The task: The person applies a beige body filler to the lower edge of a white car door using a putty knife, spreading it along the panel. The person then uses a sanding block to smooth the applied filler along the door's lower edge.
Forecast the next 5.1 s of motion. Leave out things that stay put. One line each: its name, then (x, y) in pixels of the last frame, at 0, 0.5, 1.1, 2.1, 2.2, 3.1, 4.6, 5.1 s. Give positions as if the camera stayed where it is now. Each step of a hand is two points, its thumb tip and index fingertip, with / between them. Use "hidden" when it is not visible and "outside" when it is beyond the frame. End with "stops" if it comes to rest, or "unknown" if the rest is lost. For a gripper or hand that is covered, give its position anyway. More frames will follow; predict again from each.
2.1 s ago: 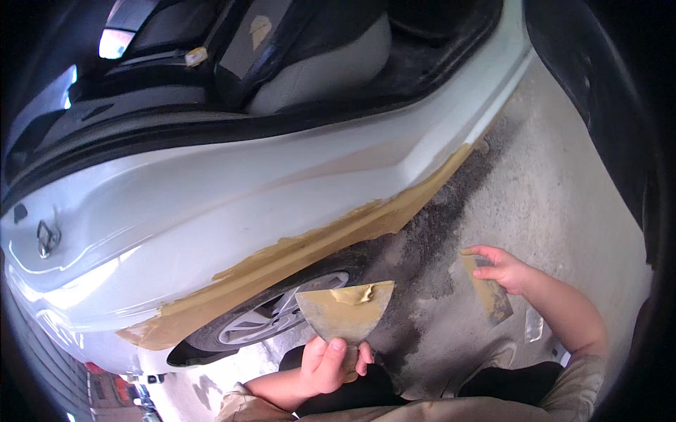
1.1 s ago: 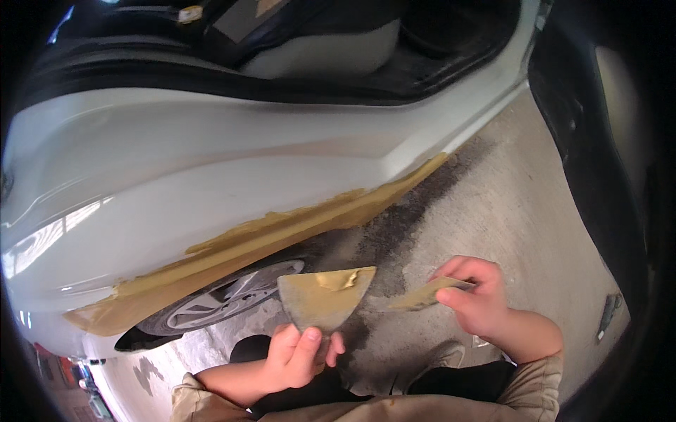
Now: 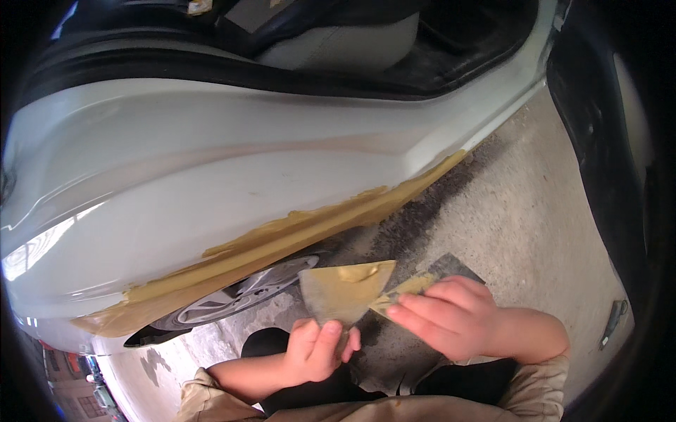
triangular putty knife with handle: (340, 295) (314, 326) outside hidden hidden hidden hidden hidden
rectangular metal filler spreader: (426, 290) (510, 260) (507, 194) (510, 142) (508, 143) (529, 124) (518, 119) (521, 128)
left hand: (333, 320)/(355, 338) (308, 342)/(330, 333) outside (492, 129)/(505, 166) (492, 132)/(503, 167) (488, 146)/(498, 176) (487, 157)/(495, 179) (486, 159)/(494, 178)
right hand: (415, 321)/(396, 309) (517, 235)/(500, 224) (512, 184)/(502, 180) (517, 131)/(517, 128) (514, 135)/(514, 131) (535, 115)/(538, 112) (520, 109)/(519, 104) (526, 122)/(525, 115)

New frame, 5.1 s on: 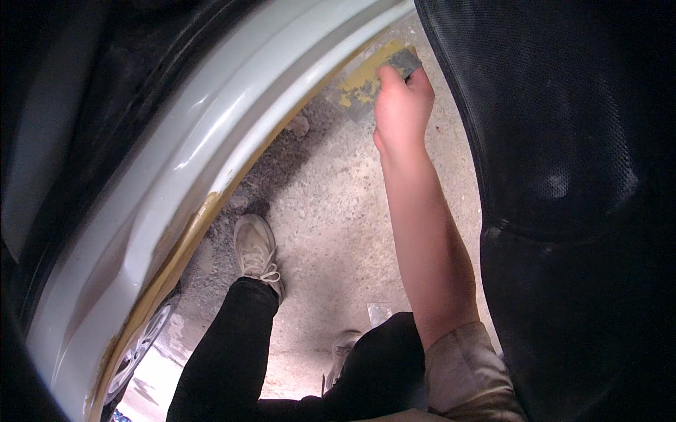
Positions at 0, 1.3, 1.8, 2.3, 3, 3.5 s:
triangular putty knife with handle: hidden hidden (211, 407) outside hidden hidden
rectangular metal filler spreader: (375, 78) (350, 142) outside (248, 364) (420, 57) (389, 51)
left hand: (234, 224)/(273, 230) (201, 281)/(237, 272) outside outside outside outside
right hand: (384, 67)/(385, 54) (357, 134)/(355, 117) outside (288, 365)/(238, 368) (419, 63)/(429, 54) (385, 58)/(395, 33)

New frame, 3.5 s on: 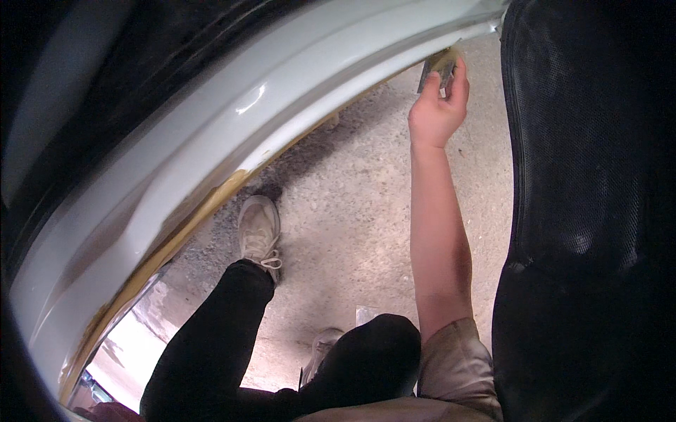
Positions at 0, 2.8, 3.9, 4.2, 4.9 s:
rectangular metal filler spreader: (439, 70) (402, 89) (326, 147) (338, 148) (340, 138)
right hand: (434, 75)/(450, 55) (392, 101)/(410, 75) (321, 160)/(317, 135) (309, 161)/(302, 156) (312, 157)/(307, 151)

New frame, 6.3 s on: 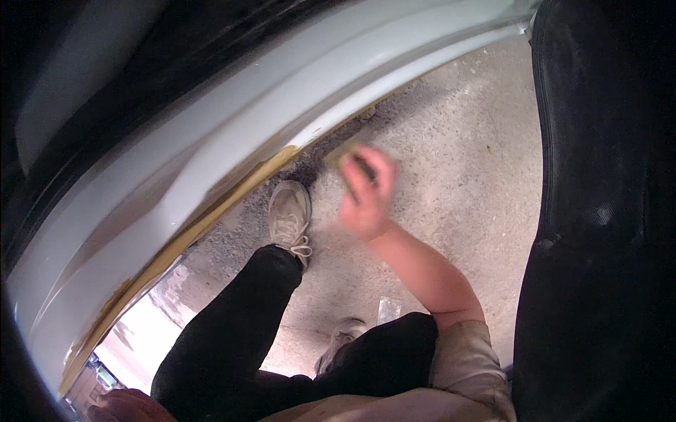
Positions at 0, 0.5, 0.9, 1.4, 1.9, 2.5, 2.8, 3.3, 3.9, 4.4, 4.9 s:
triangular putty knife with handle: hidden hidden outside outside (235, 382) (213, 383) (215, 380) (207, 373) (185, 349) (190, 370) (189, 369)
rectangular metal filler spreader: (354, 164) (384, 132) (341, 208) (297, 420) (343, 196) (326, 161) (323, 160) (330, 158) (301, 291) (325, 241) (346, 197)
right hand: (346, 181)/(334, 157) (371, 148)/(354, 139) (344, 226)/(339, 198) (313, 421)/(275, 419) (344, 218)/(311, 205) (325, 186)/(291, 169) (315, 187)/(284, 169) (327, 188)/(292, 169) (318, 296)/(285, 278) (339, 189)/(313, 151) (323, 195)/(299, 157)

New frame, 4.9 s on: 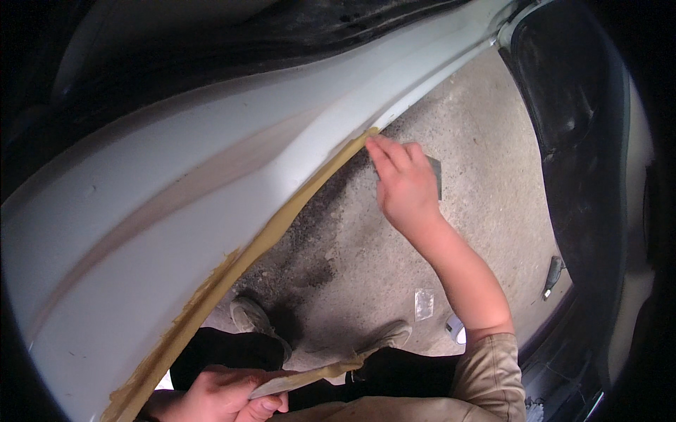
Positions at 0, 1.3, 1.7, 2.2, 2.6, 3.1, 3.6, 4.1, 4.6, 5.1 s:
triangular putty knife with handle: (305, 378) (316, 380) (315, 381) (312, 371) (312, 373) (307, 380) (307, 386) (309, 389) (312, 393) (310, 397)
rectangular metal filler spreader: (412, 169) (403, 160) (405, 155) (410, 200) (393, 188) (401, 191) (404, 188) (402, 192) (406, 189) (397, 205)
left hand: (274, 401)/(287, 395) (278, 402)/(290, 395) (278, 402)/(290, 396) (284, 397)/(293, 388) (285, 400)/(293, 396) (280, 402)/(291, 396) (281, 408)/(289, 402) (279, 412)/(293, 401) (285, 415)/(292, 408) (282, 417)/(291, 408)
right hand: (388, 175)/(370, 141) (385, 174)/(371, 144) (395, 170)/(379, 143) (412, 201)/(397, 154) (390, 189)/(376, 128) (390, 192)/(357, 147) (393, 185)/(364, 137) (391, 190)/(362, 139) (393, 187)/(365, 136) (383, 199)/(354, 146)

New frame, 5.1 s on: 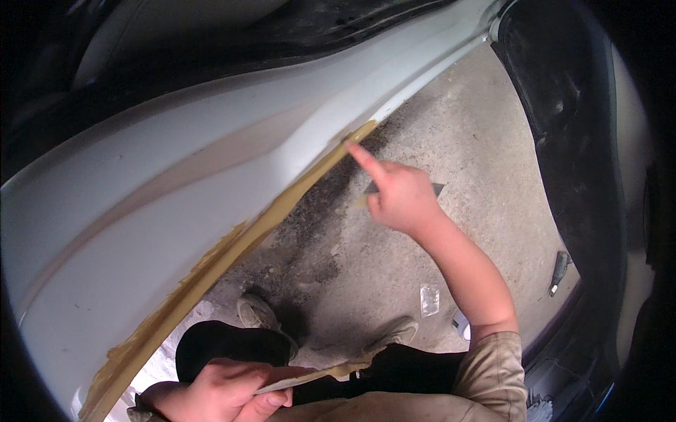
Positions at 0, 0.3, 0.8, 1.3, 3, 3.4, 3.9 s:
triangular putty knife with handle: (312, 377) (309, 375) (310, 372) (304, 350) (349, 310) (344, 317) (360, 306)
rectangular metal filler spreader: (397, 194) (406, 181) (405, 186) (391, 179) (437, 329) (470, 241) (474, 283)
left hand: (282, 396)/(293, 390) (281, 396)/(294, 387) (280, 393)/(296, 380) (282, 380)/(290, 383) (312, 343)/(343, 347) (310, 344)/(331, 353) (333, 335)/(329, 362)
right hand: (384, 190)/(354, 139) (394, 178)/(370, 126) (392, 182)/(367, 132) (398, 181)/(387, 136) (451, 283)/(449, 261) (476, 242)/(479, 191) (486, 303)/(488, 272)

